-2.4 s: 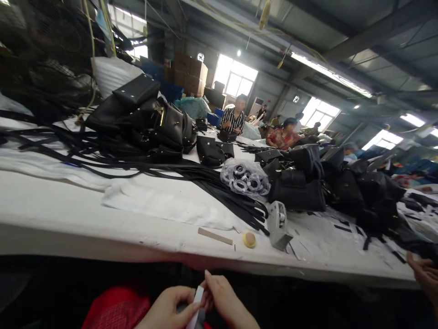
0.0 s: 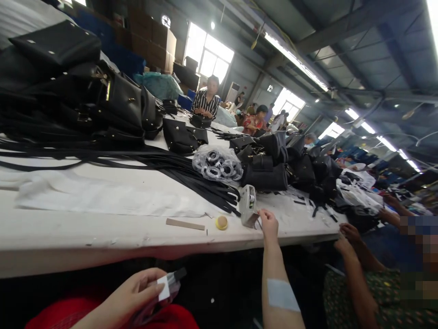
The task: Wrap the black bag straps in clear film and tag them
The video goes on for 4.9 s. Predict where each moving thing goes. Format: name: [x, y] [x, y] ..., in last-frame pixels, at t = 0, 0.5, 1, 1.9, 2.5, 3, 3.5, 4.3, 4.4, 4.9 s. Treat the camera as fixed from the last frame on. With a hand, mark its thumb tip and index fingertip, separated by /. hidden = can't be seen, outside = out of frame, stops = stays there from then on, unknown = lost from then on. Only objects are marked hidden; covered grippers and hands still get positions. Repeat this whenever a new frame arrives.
coiled black strap in clear film: [163, 292] [173, 268] [156, 269] [156, 247] hidden hidden hidden hidden hidden hidden
left hand: [169, 281]/[171, 288] [179, 266]/[178, 266] [157, 259]/[163, 260] [147, 256]/[155, 242] [137, 259]/[144, 256] [131, 272]/[138, 271] [154, 272]/[159, 272] [151, 282]/[156, 285] [153, 282]/[157, 285] [125, 259]/[109, 235]
right hand: [260, 211]/[258, 215] [202, 250]/[200, 257] [163, 269]/[168, 286] [151, 262]/[149, 250] [184, 188]/[182, 188] [187, 200]/[187, 196] [228, 230]/[231, 224] [212, 214]/[209, 211] [213, 214]/[210, 209] [191, 238]/[190, 241]

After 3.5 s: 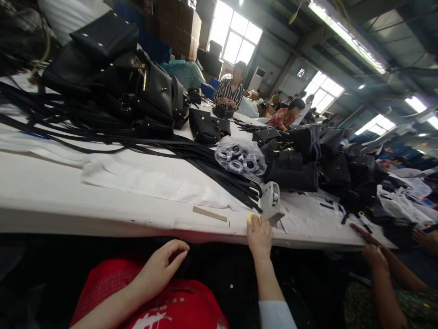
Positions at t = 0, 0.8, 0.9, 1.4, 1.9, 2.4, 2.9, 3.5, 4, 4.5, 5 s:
clear film sleeves: hidden hidden hidden [202, 233] [194, 285] [197, 256] [195, 272] [189, 263] [200, 261] [201, 251] [200, 255]
left hand: [185, 254]/[189, 254] [183, 262]/[186, 265] [184, 263]/[188, 265] [162, 238]/[150, 216] [169, 277]/[169, 264] [200, 268]/[187, 277] [200, 270]/[199, 263] [197, 249]/[186, 265] [198, 272]/[188, 278] [206, 259]/[196, 269] [198, 270]/[190, 280]
right hand: [250, 225]/[252, 219] [234, 207]/[231, 204] [235, 207]/[232, 202] [217, 229]/[216, 231] [234, 243]/[239, 246] [218, 258]/[222, 257] [201, 266]/[203, 264] [203, 241]/[204, 248] [199, 246]/[195, 250] [247, 225]/[251, 217] [204, 244]/[202, 242]

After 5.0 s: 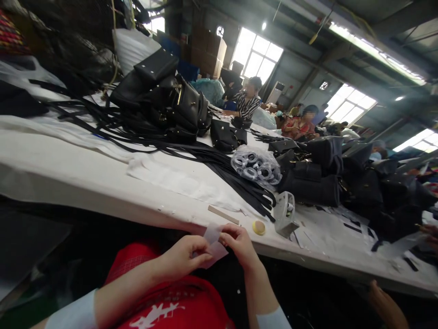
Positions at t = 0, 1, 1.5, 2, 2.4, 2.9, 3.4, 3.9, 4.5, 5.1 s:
clear film sleeves: [214, 245] [213, 250] [201, 237] [193, 230] [188, 225] [189, 230] [194, 244] [186, 247] [186, 253] [192, 258]
long black bag strap: hidden hidden hidden hidden hidden [209, 183] [225, 193] [228, 193] [225, 197] [223, 198]
long black bag strap: hidden hidden hidden hidden hidden [209, 183] [250, 215] [237, 226] [232, 234] [230, 238]
right hand: [218, 235]/[216, 234] [211, 233]/[212, 234] [200, 244]/[209, 250] [236, 190]/[236, 188] [239, 192]/[238, 191] [235, 187]/[230, 197] [276, 203]/[273, 199] [243, 209]/[239, 204] [234, 212]/[229, 210] [226, 220]/[222, 220]

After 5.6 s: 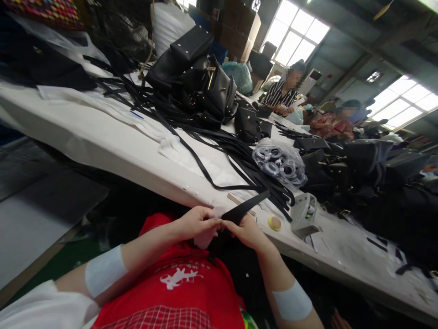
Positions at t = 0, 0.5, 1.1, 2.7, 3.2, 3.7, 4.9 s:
long black bag strap: [243, 207] [252, 212] [248, 214] [251, 210] [244, 194] [238, 206] [250, 206]
long black bag strap: [243, 209] [248, 229] [244, 233] [258, 209] [250, 192] [238, 206] [250, 206]
left hand: [224, 224]/[218, 233] [221, 234]/[213, 239] [223, 236]/[219, 241] unknown
right hand: [225, 222]/[223, 227] [259, 209]/[252, 208] [242, 210]/[237, 211] [235, 209]/[229, 215] [231, 183]/[223, 201] [265, 176]/[257, 186] [279, 179]/[271, 180]

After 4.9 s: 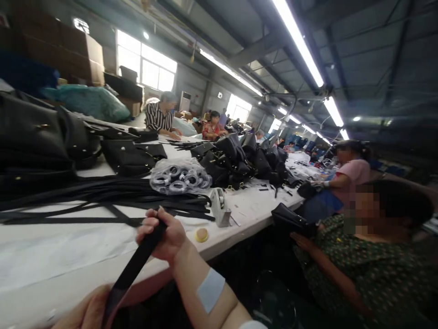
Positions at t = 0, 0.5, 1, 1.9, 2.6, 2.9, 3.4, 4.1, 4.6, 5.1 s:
clear film sleeves: hidden hidden hidden outside outside outside outside [73, 306] [90, 282] [87, 276]
long black bag strap: [136, 264] [136, 236] [131, 268] [84, 260] [100, 221] [115, 218] [132, 192] [129, 189] [127, 208] [105, 246]
long black bag strap: [136, 264] [151, 233] [128, 269] [80, 262] [116, 215] [124, 214] [144, 188] [144, 194] [141, 210] [124, 237]
right hand: [160, 207]/[151, 214] [135, 231]/[124, 258] [165, 200]/[164, 214] [75, 211]/[67, 232] [100, 122]/[78, 152] [82, 180]/[73, 194] [119, 137]/[95, 162] [142, 54]/[122, 95] [179, 3]/[172, 54] [158, 56]/[144, 91]

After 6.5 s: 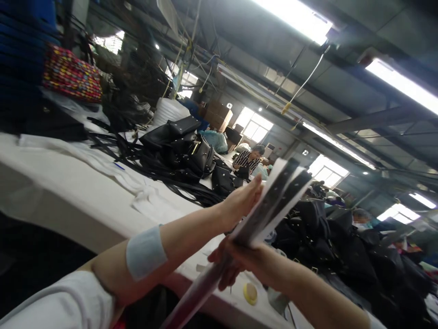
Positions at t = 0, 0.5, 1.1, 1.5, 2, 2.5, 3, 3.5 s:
clear film sleeves: [243, 239] [277, 251] [207, 217] [202, 233] [216, 284] [185, 313] outside [196, 259]
long black bag strap: [240, 243] [277, 251] [208, 217] [204, 231] [216, 284] [185, 313] outside [196, 259]
long black bag strap: [246, 243] [276, 253] [203, 217] [201, 231] [210, 228] stops
right hand: [227, 239]/[215, 261] [292, 216]/[291, 224] [245, 210]/[245, 207] [220, 316]/[216, 317] [223, 252]/[214, 253] [223, 302]/[206, 302] [226, 319]/[229, 321] [181, 291]/[175, 295]

